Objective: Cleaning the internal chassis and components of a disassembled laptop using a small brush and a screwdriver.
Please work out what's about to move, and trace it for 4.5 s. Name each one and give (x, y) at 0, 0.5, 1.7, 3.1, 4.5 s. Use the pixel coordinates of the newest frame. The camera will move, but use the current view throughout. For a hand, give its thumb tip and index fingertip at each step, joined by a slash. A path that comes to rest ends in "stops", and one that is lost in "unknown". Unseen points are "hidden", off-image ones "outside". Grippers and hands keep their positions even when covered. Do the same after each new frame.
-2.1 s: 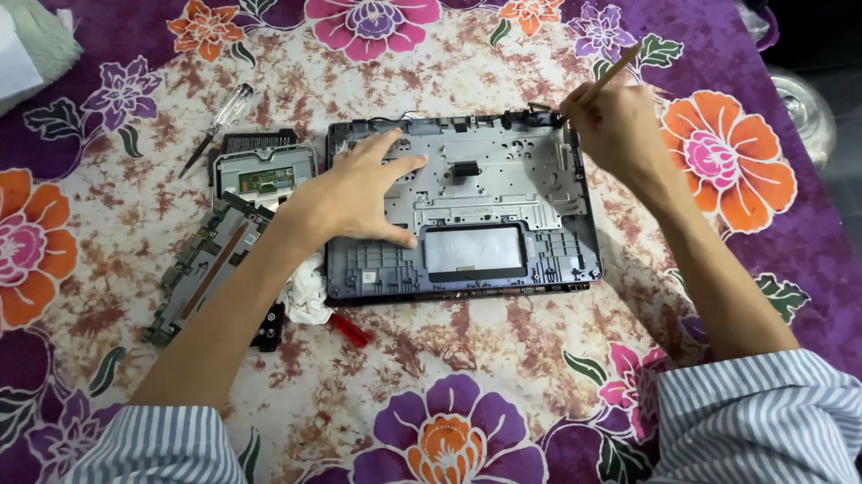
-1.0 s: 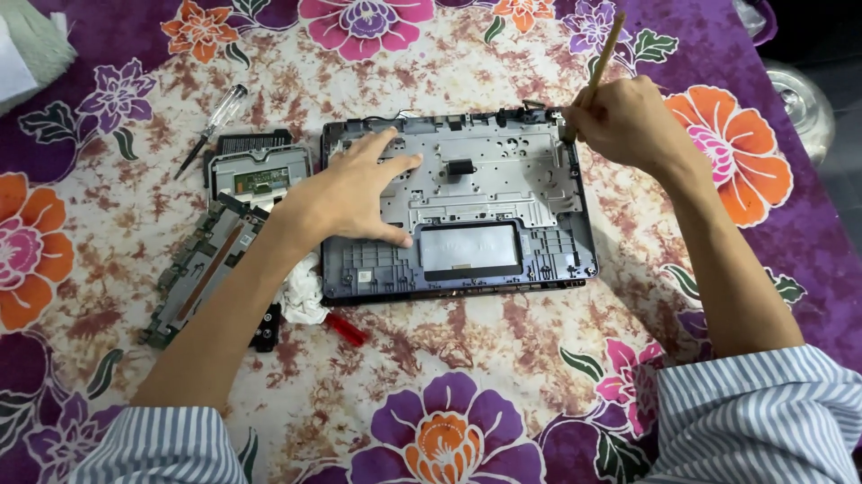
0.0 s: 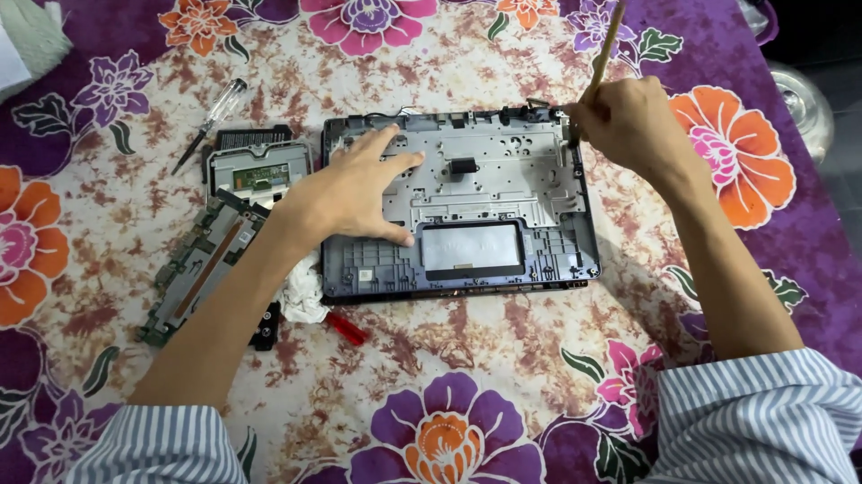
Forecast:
small wooden-handled brush: (599, 71) (591, 82) (587, 86) (579, 111) (577, 137)
right hand: (573, 110)/(582, 124) (570, 123)/(584, 138) (565, 125)/(577, 146) (553, 155)/(563, 169) (570, 179)/(589, 195)

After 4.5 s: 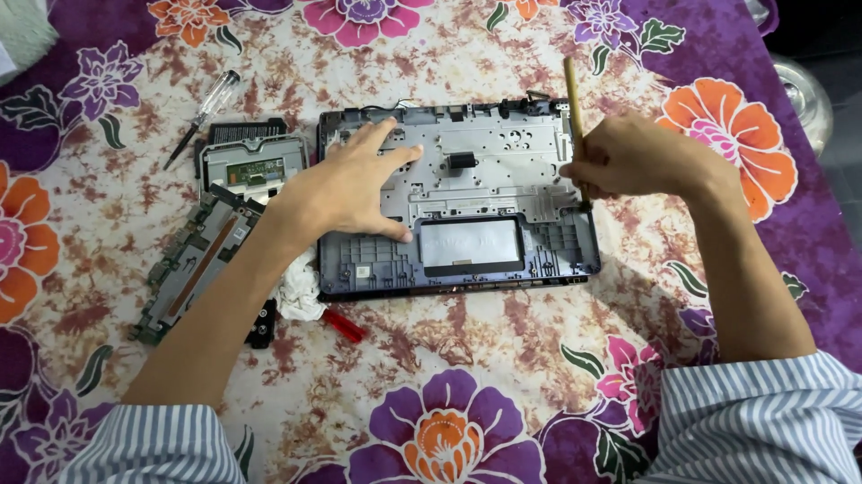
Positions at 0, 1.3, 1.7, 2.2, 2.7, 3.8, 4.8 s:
small wooden-handled brush: (576, 129) (588, 142) (593, 146) (608, 156) (615, 153) (592, 167) (583, 165)
right hand: (569, 172)/(589, 188) (575, 182)/(573, 181) (575, 183)/(571, 186) (578, 189)/(571, 194) (580, 188)/(564, 191) (562, 193)/(552, 200) (572, 193)/(586, 210)

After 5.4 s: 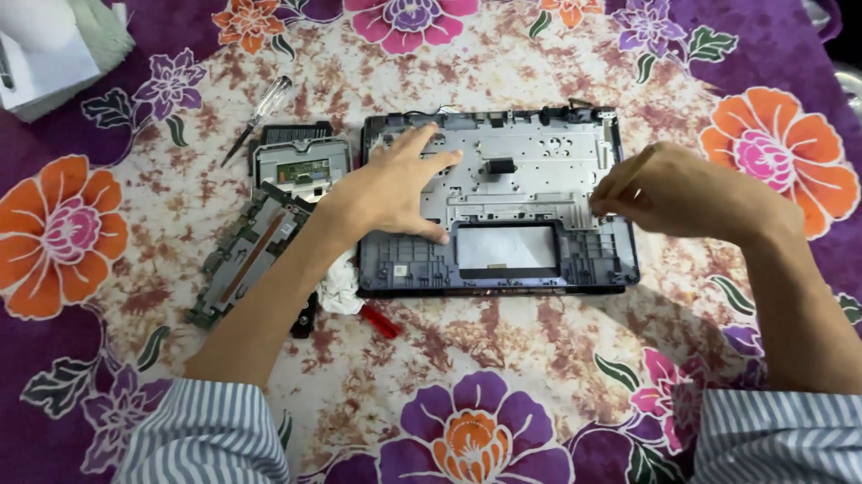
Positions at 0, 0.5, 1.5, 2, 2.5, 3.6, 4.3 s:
small wooden-handled brush: (624, 181) (614, 185) (617, 156) (595, 169) (553, 179) (528, 161) (563, 133)
right hand: (603, 205)/(590, 206) (583, 219)/(577, 226) (576, 192)/(576, 194) (559, 197)/(559, 197) (529, 204)/(524, 208) (488, 200)/(488, 202) (523, 167)/(526, 167)

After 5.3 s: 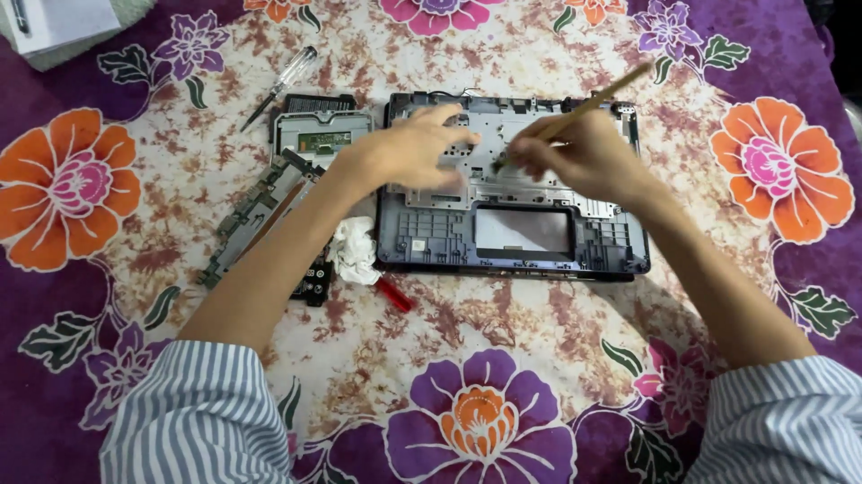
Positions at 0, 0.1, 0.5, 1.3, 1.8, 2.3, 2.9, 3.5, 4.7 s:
small wooden-handled brush: (572, 116) (536, 121) (508, 121) (458, 145) (435, 158) (448, 153) (650, 179) (608, 262) (679, 193)
left hand: (456, 183)/(478, 144) (424, 159)/(473, 145) (440, 166)/(460, 149) (436, 170)/(457, 107) (424, 154)/(456, 105) (429, 166)/(456, 105) (450, 214)/(455, 170) (455, 195)/(459, 161) (438, 168)/(466, 165)
right hand: (520, 148)/(511, 150) (503, 147)/(494, 143) (472, 157)/(469, 166) (426, 172)/(423, 180) (407, 181)/(401, 180) (426, 183)/(417, 189) (585, 190)/(589, 180) (565, 245)/(559, 240) (638, 211)/(649, 182)

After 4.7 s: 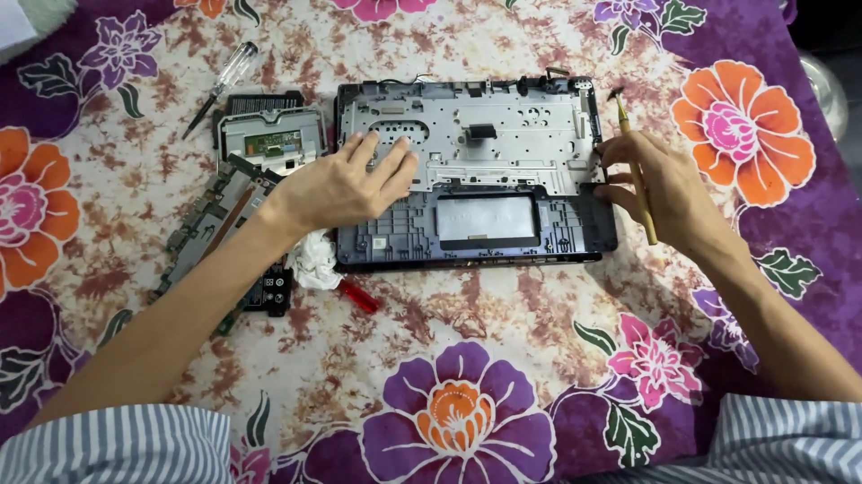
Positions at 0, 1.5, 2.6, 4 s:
small wooden-handled brush: (636, 168) (533, 182) (522, 186) (522, 186)
red-handled screwdriver: (354, 293) (354, 293) (447, 176) (643, 116)
left hand: (390, 161)/(418, 156) (345, 277)/(343, 263) (431, 195)/(444, 184) (319, 218)/(328, 198)
right hand: (597, 189)/(606, 158) (544, 171)/(519, 158) (471, 200)/(466, 141) (664, 108)/(648, 96)

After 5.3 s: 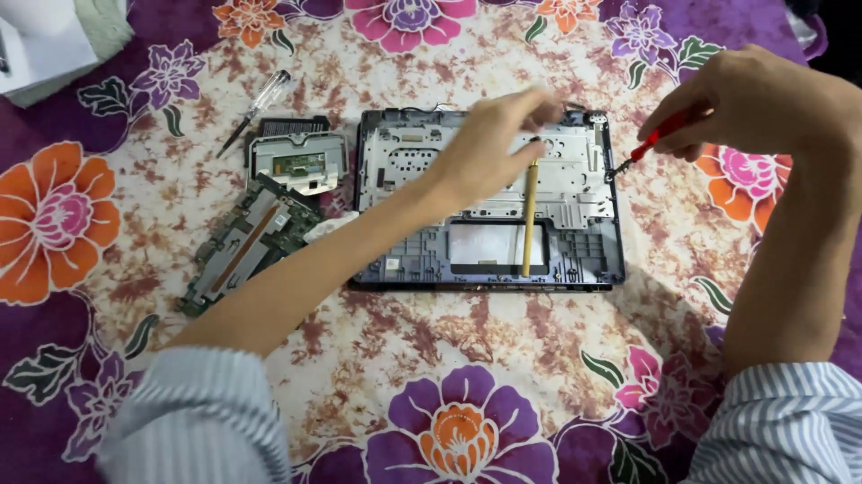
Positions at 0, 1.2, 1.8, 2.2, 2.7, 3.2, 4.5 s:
red-handled screwdriver: (648, 142) (655, 124) (651, 132) (659, 135) (654, 139) (646, 144) (651, 131)
left hand: (546, 148)/(564, 117) (664, 153)/(656, 153) (665, 158)/(644, 156) (666, 159)/(658, 148) (664, 153)/(668, 141) (661, 166)/(645, 152) (647, 137)/(650, 147)
right hand: (666, 141)/(644, 145) (663, 127)/(679, 84) (652, 116)/(672, 120) (666, 115)/(677, 125) (661, 121)/(669, 131) (669, 131)/(665, 124) (668, 129)/(655, 128)

